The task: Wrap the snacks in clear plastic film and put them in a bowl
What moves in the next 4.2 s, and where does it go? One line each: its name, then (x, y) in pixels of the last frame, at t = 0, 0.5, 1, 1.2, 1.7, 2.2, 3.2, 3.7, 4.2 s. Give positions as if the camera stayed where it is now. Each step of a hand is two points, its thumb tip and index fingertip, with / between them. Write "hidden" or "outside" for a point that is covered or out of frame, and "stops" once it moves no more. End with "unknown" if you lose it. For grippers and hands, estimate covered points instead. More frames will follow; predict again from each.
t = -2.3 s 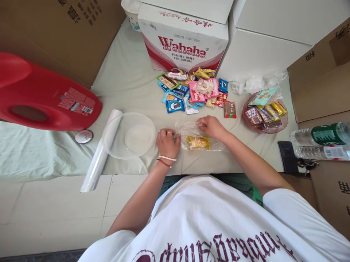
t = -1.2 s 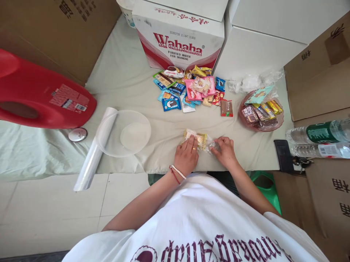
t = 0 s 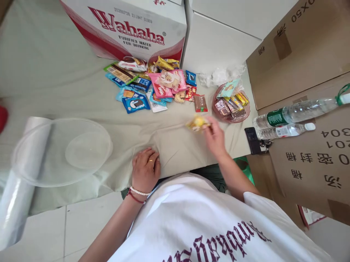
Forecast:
yellow snack packet: (198, 124) (232, 96) stops
clear plastic film piece: (198, 124) (232, 96) stops
clear plastic film piece: (206, 79) (206, 79) (206, 79) (206, 79) (202, 77) (198, 91) (186, 149) (171, 147) (172, 148)
left hand: (157, 160)/(161, 155) (158, 161)/(162, 155) (157, 161)/(160, 160) (157, 160)/(159, 159) (158, 161)/(161, 159) (155, 162)/(157, 160) (176, 151)/(172, 150) (159, 145)/(155, 148) (145, 153)/(149, 147)
right hand: (204, 126)/(204, 114) (239, 90)/(236, 88) (220, 96)/(215, 93) (170, 109)/(166, 109) (204, 79)/(205, 75) (201, 88)/(201, 90) (190, 149)/(196, 145) (192, 141)/(195, 139) (193, 128)/(193, 124)

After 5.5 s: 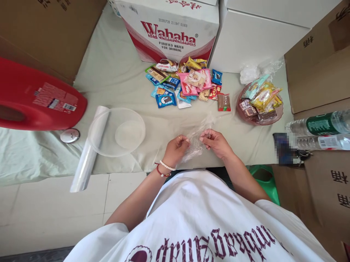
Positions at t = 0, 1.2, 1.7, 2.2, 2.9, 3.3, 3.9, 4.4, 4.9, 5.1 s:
pink snack packets: (195, 82) (195, 82) (195, 82) (195, 82) (201, 82) (190, 84) (211, 107) (225, 132) (192, 137) (189, 135)
small beige snack packet: (196, 78) (196, 78) (196, 78) (196, 81) (208, 77) (216, 74) stops
left hand: (192, 140)/(189, 144) (185, 148)/(182, 132) (181, 146)/(176, 130) (181, 146)/(176, 130) (180, 146)/(176, 130) (181, 146)/(177, 130) (181, 146)/(176, 130) (181, 147)/(173, 131) stops
right hand: (199, 138)/(202, 138) (213, 138)/(210, 132) (221, 130)/(217, 130) (205, 81)/(207, 79) (201, 80)/(203, 78) (189, 85)/(193, 85) (212, 110)/(213, 105) (224, 140)/(224, 130) (190, 150)/(191, 136) (190, 144)/(190, 127)

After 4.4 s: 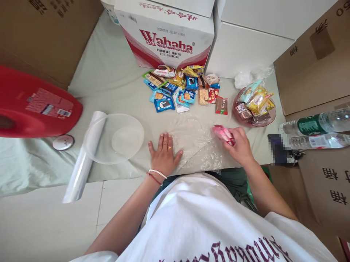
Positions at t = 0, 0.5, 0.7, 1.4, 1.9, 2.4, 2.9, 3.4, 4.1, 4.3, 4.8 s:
clear plastic film piece: (198, 143) (198, 143) (198, 143) (198, 143) (191, 144) (193, 137) (191, 133) (191, 131) (183, 136) (191, 139) (192, 139)
pink snack packets: (223, 134) (190, 140) (188, 139) (192, 139) stops
left hand: (180, 151)/(171, 135) (181, 152)/(171, 136) (180, 152)/(171, 136) (180, 152)/(170, 137) (170, 167)/(176, 153) (169, 148)/(171, 148) (172, 132)/(171, 132) (188, 149)/(194, 138) (186, 146)/(192, 140) (176, 146)/(183, 142) (171, 140)/(168, 140)
right hand: (222, 142)/(222, 132) (189, 153)/(189, 140) (188, 147)/(188, 131) (192, 147)/(190, 131) (209, 169)/(205, 156) (219, 152)/(214, 153) (205, 136)/(200, 134) (195, 135)/(189, 134) (193, 137)/(188, 136) (196, 147)/(186, 143) (197, 151)/(185, 146)

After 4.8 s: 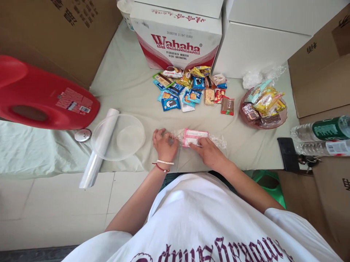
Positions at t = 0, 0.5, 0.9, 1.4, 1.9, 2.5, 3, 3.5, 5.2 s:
clear plastic film piece: (197, 138) (202, 138) (203, 140) (186, 135) (189, 132) (285, 118) (280, 110) (273, 114) (273, 115)
pink snack packets: (195, 138) (197, 136) (197, 138) (187, 135) (189, 132) (285, 118) (280, 110) (273, 113) (271, 112)
clear plastic film piece: (273, 72) (273, 72) (273, 72) (273, 72) (273, 72) (273, 72) (273, 72) (273, 72) (251, 67)
crumpled plastic film wad: (252, 79) (252, 79) (252, 79) (252, 79) (252, 79) (252, 79) (252, 79) (252, 79) (240, 76)
left hand: (176, 138)/(173, 138) (202, 150)/(202, 142) (197, 153)/(204, 141) (193, 158)/(199, 152) (181, 158)/(186, 156) (182, 158)/(188, 155) stops
right hand: (201, 150)/(189, 144) (207, 154)/(198, 153) (218, 141)/(219, 141) (188, 135)/(190, 134) (188, 141)/(188, 132) (299, 121)/(294, 114) (290, 112)/(286, 107) (286, 119)/(287, 113) (253, 53)/(258, 57)

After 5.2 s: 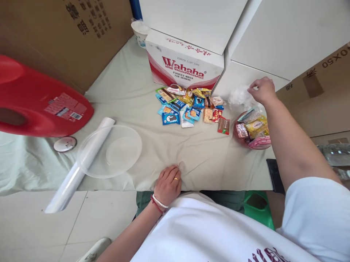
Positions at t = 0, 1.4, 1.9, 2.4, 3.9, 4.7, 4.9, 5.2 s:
clear plastic film piece: (260, 142) (260, 142) (260, 142) (260, 142) (260, 142) (286, 120) (286, 119) (285, 115)
pink snack packets: (260, 142) (260, 142) (260, 142) (260, 142) (260, 142) (288, 120) (287, 119) (286, 115)
clear plastic film piece: (246, 95) (205, 109) (251, 90) (260, 105) (180, 159) (181, 170) (181, 168) (176, 167)
crumpled plastic film wad: (236, 100) (174, 173) (178, 168) (229, 103) (236, 110) stops
reddish bowl of snacks: (252, 130) (252, 130) (252, 130) (252, 130) (252, 130) (262, 122) (264, 123) (265, 122)
left hand: (179, 177)/(184, 173) (177, 166)/(176, 163) (181, 172)/(179, 160) (244, 101)/(231, 95) (169, 152)/(169, 155) (170, 170)/(166, 167) (172, 165)/(167, 163) (166, 160)/(161, 162)
right hand: (248, 85)/(251, 88) (207, 123)/(210, 109) (240, 102)/(243, 95) (255, 123)/(255, 114) (271, 94)/(270, 94) (276, 142)/(276, 138) (277, 137)/(277, 138) (266, 134)/(269, 136)

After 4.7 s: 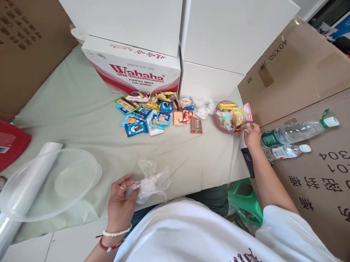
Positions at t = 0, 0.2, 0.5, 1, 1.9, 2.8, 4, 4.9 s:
clear plastic film piece: (248, 112) (247, 110) (245, 108) (240, 100) stops
pink snack packets: (248, 112) (247, 110) (245, 108) (240, 100) stops
clear plastic film piece: (151, 183) (151, 181) (146, 182) (161, 159) (158, 169) (139, 190) (161, 170) (168, 168)
left hand: (138, 186)/(135, 184) (139, 181)/(136, 179) (131, 177)/(128, 179) (152, 175)/(149, 175) (140, 166)/(152, 163) (93, 218)/(123, 193) (128, 175)/(117, 174) (152, 171)/(151, 157)
right hand: (245, 133)/(245, 130) (245, 128)/(246, 129) (236, 127)/(239, 129) (183, 156)/(183, 151) (161, 176)/(160, 164) (171, 150)/(165, 147) (182, 153)/(189, 155) (183, 162)/(180, 162)

